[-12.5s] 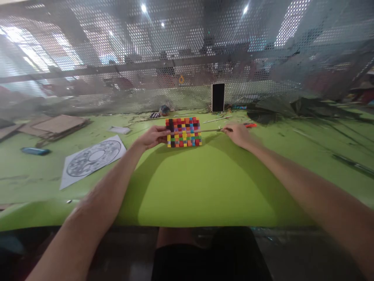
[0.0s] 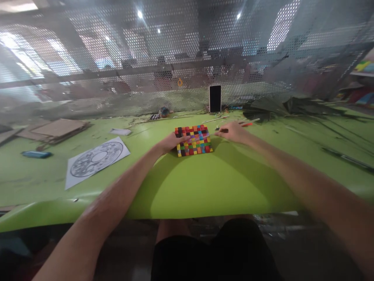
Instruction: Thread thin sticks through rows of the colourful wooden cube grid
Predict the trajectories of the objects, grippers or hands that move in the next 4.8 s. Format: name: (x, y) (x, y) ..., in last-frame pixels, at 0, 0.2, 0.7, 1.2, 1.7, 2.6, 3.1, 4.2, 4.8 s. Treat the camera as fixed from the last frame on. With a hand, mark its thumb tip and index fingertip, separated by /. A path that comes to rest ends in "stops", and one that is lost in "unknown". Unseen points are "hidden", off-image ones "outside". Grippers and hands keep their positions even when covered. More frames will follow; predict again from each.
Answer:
colourful cube grid: (193, 140) (195, 140) (193, 139) (200, 137) (197, 137) (197, 137) (198, 139) (202, 140) (203, 141)
thin wooden stick: (240, 125) (236, 125) (247, 121) (246, 124) (249, 122) (247, 125) (243, 127) (239, 129) (241, 126)
left hand: (193, 138)/(191, 137) (193, 137)/(191, 138) (192, 136)/(190, 135) (197, 134)/(197, 131) (197, 133)/(196, 132) (198, 135)/(196, 134) (200, 137)/(197, 135) (201, 139)/(199, 141) (202, 141)/(199, 144)
right hand: (214, 134)/(220, 137) (212, 136)/(219, 139) (216, 130)/(227, 134) (210, 132)/(222, 136) (212, 129)/(225, 134) (209, 132)/(219, 136) (208, 135)/(216, 138) (203, 138)/(210, 117) (202, 139)/(209, 121)

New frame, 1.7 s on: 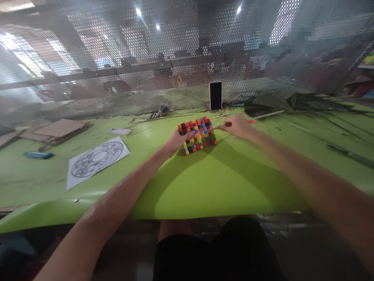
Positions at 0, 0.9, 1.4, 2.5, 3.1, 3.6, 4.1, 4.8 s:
colourful cube grid: (197, 136) (198, 136) (198, 137) (203, 138) (204, 139) (203, 138) (197, 134) (200, 131)
thin wooden stick: (251, 119) (249, 122) (244, 125) (240, 126) (243, 124) (238, 127) (217, 128) (214, 127)
left hand: (197, 132)/(196, 130) (198, 133)/(196, 133) (201, 135)/(197, 133) (201, 138)/(200, 140) (203, 139)/(199, 143) (200, 136)/(199, 139) (188, 129)/(189, 132) (191, 133)/(191, 133)
right hand: (213, 127)/(227, 131) (209, 130)/(220, 134) (208, 133)/(217, 136) (204, 136)/(211, 115) (203, 138)/(209, 119) (205, 134)/(209, 117) (212, 127)/(222, 131) (214, 127)/(225, 127)

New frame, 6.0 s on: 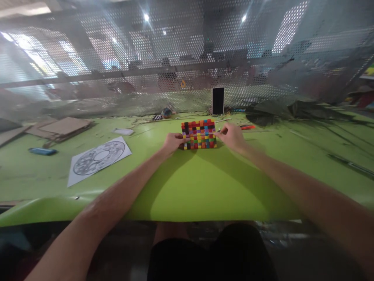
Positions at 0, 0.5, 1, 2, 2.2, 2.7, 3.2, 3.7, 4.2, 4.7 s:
right hand: (215, 133)/(224, 134) (212, 134)/(221, 135) (210, 134)/(220, 136) (211, 135)/(218, 129) (211, 136)/(216, 130) (214, 135)/(215, 130) (214, 134)/(216, 128) stops

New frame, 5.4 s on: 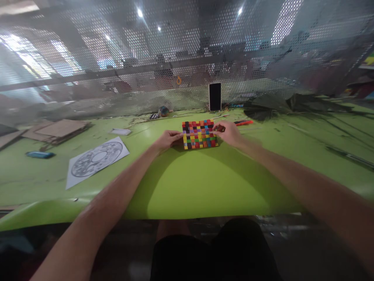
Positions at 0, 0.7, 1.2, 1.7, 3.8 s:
colourful cube grid: (200, 135) (194, 133) (192, 104) (177, 127) (170, 126)
thin wooden stick: (207, 132) (206, 129) (213, 119) (201, 131) (198, 131)
left hand: (186, 135)/(186, 135) (183, 132)/(182, 132) (173, 125)/(175, 128) (182, 142)/(182, 134) (180, 130)/(178, 129)
right hand: (211, 132)/(212, 131) (217, 129)/(219, 126) (220, 120)/(223, 126) (210, 134)/(213, 139) (213, 138)/(209, 131)

